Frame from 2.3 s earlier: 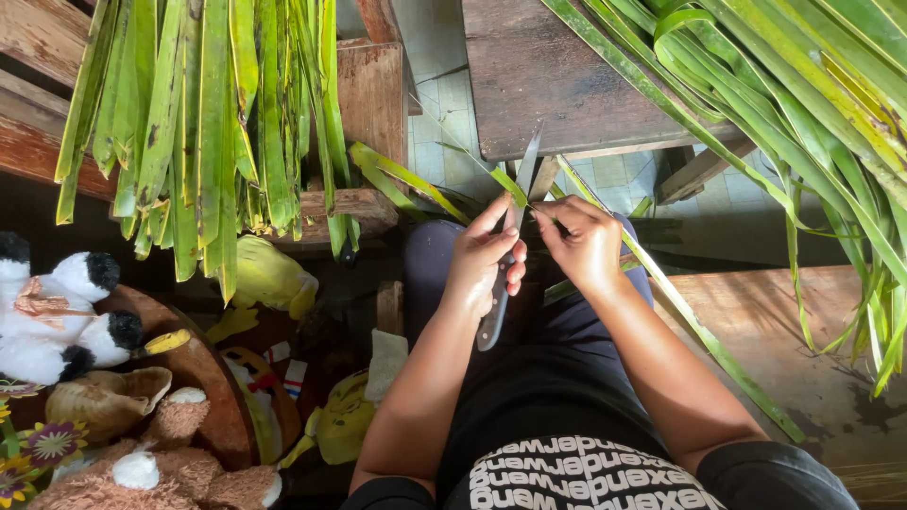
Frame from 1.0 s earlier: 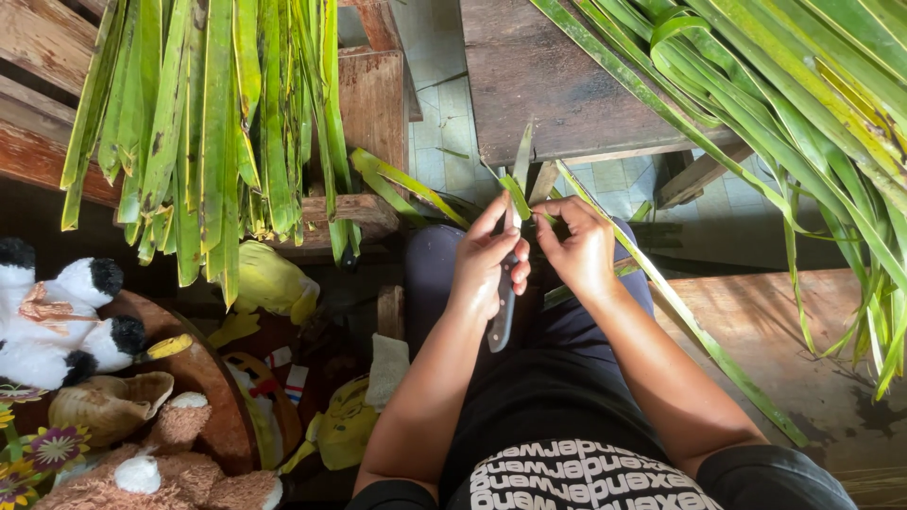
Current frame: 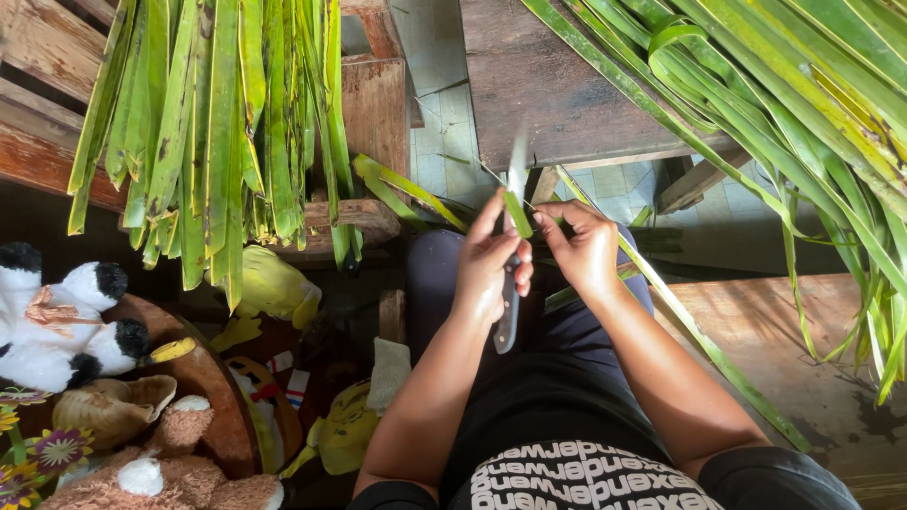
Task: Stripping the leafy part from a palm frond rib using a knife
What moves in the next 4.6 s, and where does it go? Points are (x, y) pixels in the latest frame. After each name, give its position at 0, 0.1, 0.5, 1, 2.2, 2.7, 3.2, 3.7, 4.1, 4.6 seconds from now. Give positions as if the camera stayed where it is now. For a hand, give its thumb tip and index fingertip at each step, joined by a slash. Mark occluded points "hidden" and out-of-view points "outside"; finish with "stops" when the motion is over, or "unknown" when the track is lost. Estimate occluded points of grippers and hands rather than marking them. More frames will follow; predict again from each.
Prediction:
black-handled knife: (512, 238) (526, 243) (520, 235) (525, 238) (525, 225) (504, 215) (518, 241) (539, 248) (534, 265) (530, 263)
palm leaflet with thin exposed rib: (533, 210) (541, 212) (539, 215) (543, 213) (546, 205) (539, 207) (547, 217) (567, 218) (566, 216) (557, 223)
left hand: (516, 229)/(504, 190) (532, 238)/(519, 195) (524, 234)/(513, 191) (530, 235)/(524, 192) (525, 234)/(508, 193) (507, 214)/(491, 168) (521, 239)/(515, 197) (543, 245)/(541, 207) (540, 257)/(544, 212) (536, 257)/(534, 213)
right hand: (540, 217)/(537, 214) (544, 215)/(541, 213) (543, 220)/(538, 220) (543, 215)/(539, 210) (544, 207)/(542, 204) (549, 223)/(543, 223) (549, 240)/(543, 242) (562, 230)/(560, 238) (566, 224)/(561, 221) (560, 228)/(559, 228)

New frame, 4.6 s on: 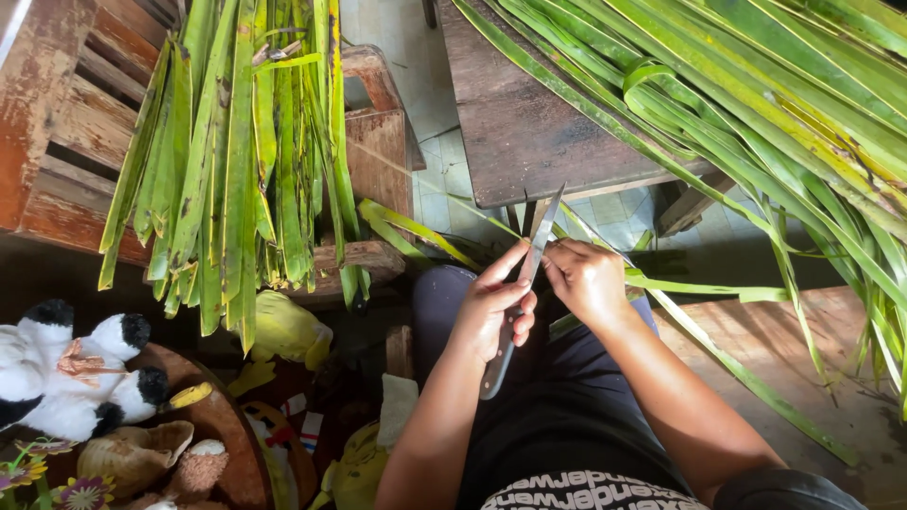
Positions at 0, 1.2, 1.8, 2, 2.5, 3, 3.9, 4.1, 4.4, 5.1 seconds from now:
black-handled knife: (522, 290) (509, 275) (500, 268) (522, 285) (508, 265) (489, 257) (499, 258) (495, 256) (489, 254) (506, 262)
palm leaflet with thin exposed rib: (544, 251) (534, 247) (536, 240) (542, 247) (532, 244) (532, 240) (518, 237) stops
left hand: (526, 283)/(522, 242) (514, 264)/(504, 229) (501, 256)/(486, 218) (527, 272)/(519, 229) (509, 260)/(503, 221) (487, 251)/(470, 212) (500, 257)/(491, 220) (496, 254)/(487, 216) (488, 254)/(480, 215) (507, 262)/(499, 223)
right hand: (546, 255)/(546, 256) (537, 254)/(538, 253) (542, 250)/(542, 249) (544, 249)/(544, 249) (539, 254)/(537, 255) (538, 249)/(532, 245) (525, 246)/(518, 244) (526, 247)/(517, 243) (527, 249)/(519, 245) (525, 243)/(523, 238)

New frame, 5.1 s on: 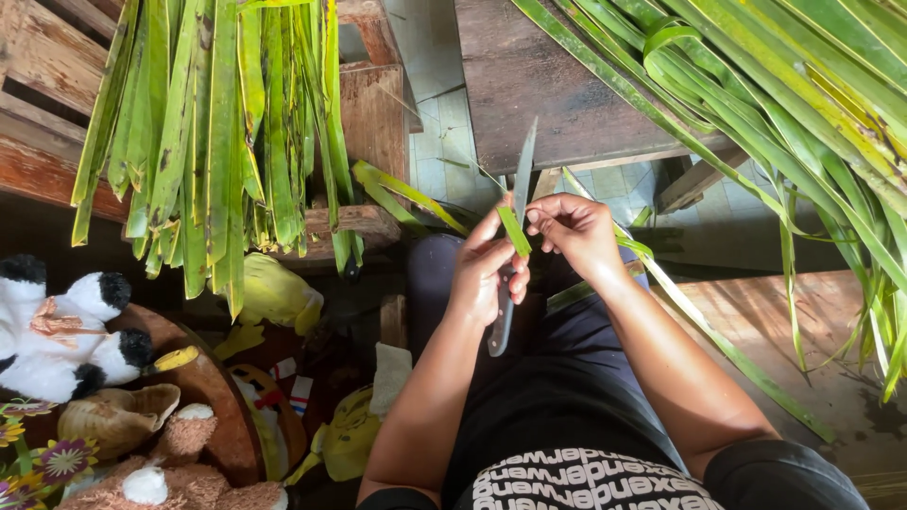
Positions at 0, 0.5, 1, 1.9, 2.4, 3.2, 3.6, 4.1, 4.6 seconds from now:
black-handled knife: (513, 238) (511, 234) (482, 219) (499, 223) (449, 193) (493, 195) (435, 166) (502, 210) (501, 211)
palm leaflet with thin exposed rib: (529, 214) (529, 212) (537, 214) (516, 202) (525, 175) (511, 175) (506, 181) (515, 192) (515, 191)
left hand: (514, 238)/(507, 196) (512, 236)/(505, 191) (482, 215)/(464, 176) (501, 220)/(489, 182) (447, 191)/(430, 155) (496, 192)/(481, 151) (435, 167)/(403, 132) (503, 212)/(491, 171) (502, 213)/(494, 175)
right hand: (533, 218)/(531, 213) (534, 217)/(530, 212) (544, 224)/(541, 220) (512, 202)/(509, 198) (531, 178)/(527, 178) (509, 182)/(499, 174) (513, 189)/(508, 184) (515, 194)/(505, 188) (514, 199)/(508, 191)

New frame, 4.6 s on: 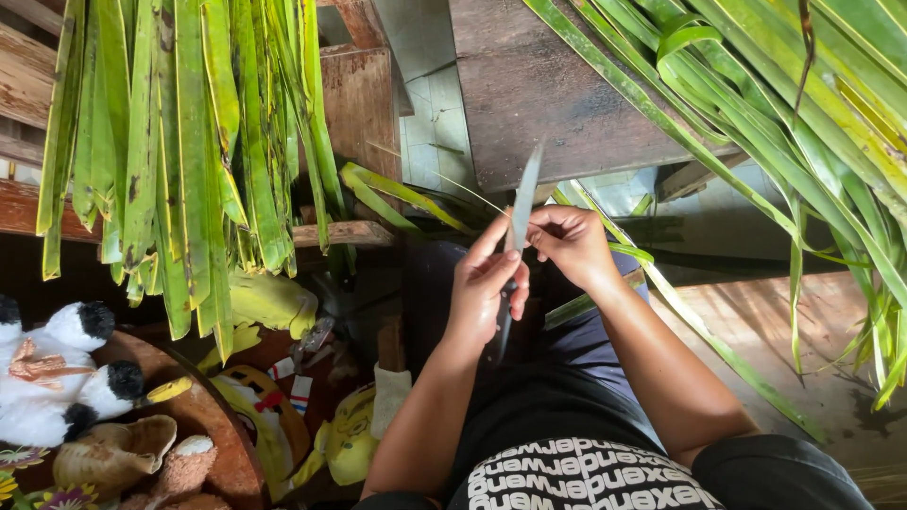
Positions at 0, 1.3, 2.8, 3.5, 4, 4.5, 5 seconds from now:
black-handled knife: (516, 251) (504, 245) (488, 234) (484, 222) (502, 238) (502, 243) (507, 244)
palm leaflet with thin exposed rib: (530, 227) (519, 220) stops
left hand: (518, 255)/(506, 210) (506, 246)/(491, 204) (488, 231)/(471, 193) (486, 223)/(468, 180) (504, 240)/(493, 199) (506, 247)/(487, 197) (509, 248)/(500, 204)

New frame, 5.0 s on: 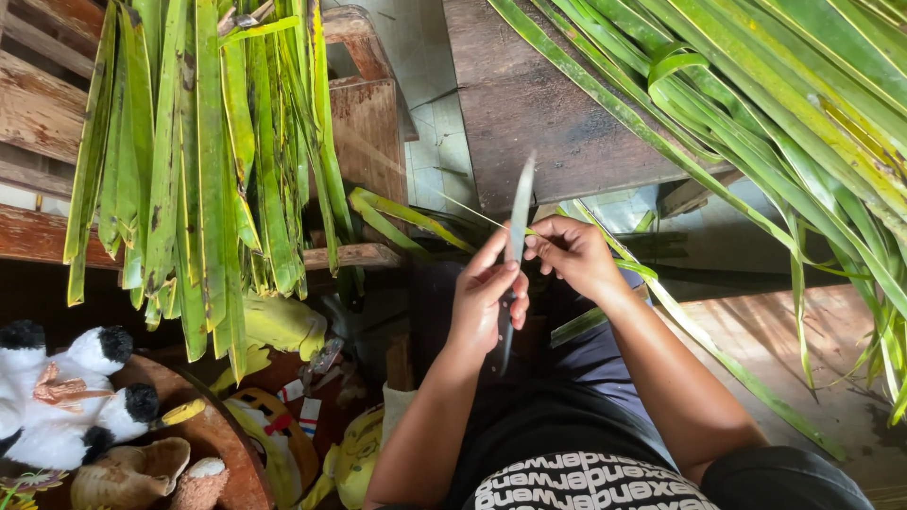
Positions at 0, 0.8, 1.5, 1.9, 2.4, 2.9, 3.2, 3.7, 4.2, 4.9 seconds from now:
black-handled knife: (513, 262) (515, 270) (505, 259) (509, 259) (510, 258) (482, 246) (499, 256) (521, 277) (519, 278) (514, 267)
left hand: (515, 266)/(506, 223) (518, 272)/(505, 227) (505, 263)/(490, 220) (510, 261)/(497, 221) (512, 260)/(498, 219) (482, 251)/(460, 212) (500, 260)/(482, 218) (526, 278)/(513, 231) (523, 274)/(512, 231) (518, 267)/(506, 229)

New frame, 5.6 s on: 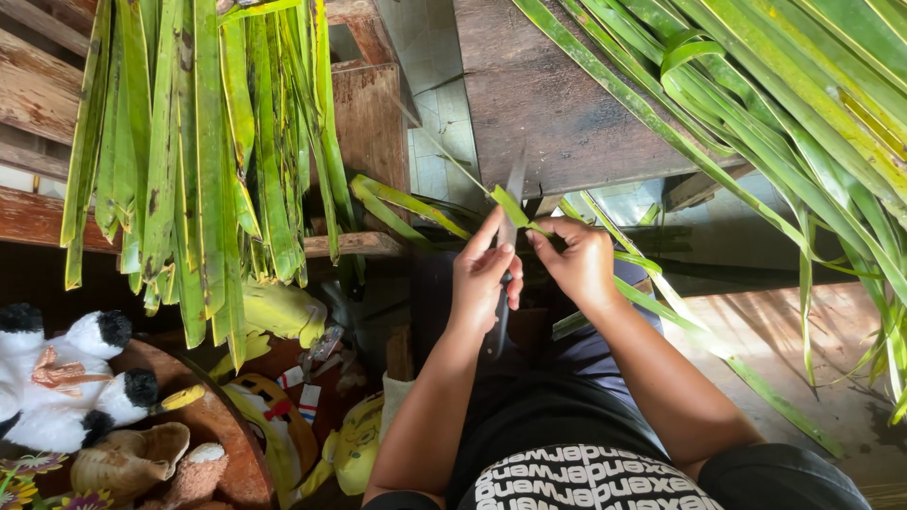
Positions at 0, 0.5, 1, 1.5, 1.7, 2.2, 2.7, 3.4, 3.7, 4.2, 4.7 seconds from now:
black-handled knife: (505, 251) (518, 257) (486, 241) (524, 252) (513, 249) (511, 252) (531, 258) (519, 251) (523, 255) (524, 263) (516, 262)
left hand: (510, 246)/(497, 208) (525, 254)/(514, 214) (487, 234)/(467, 200) (527, 254)/(517, 211) (514, 250)/(504, 209) (512, 253)/(499, 213) (532, 265)/(513, 219) (520, 255)/(509, 215) (525, 258)/(516, 217) (527, 260)/(526, 236) (521, 256)/(509, 210)

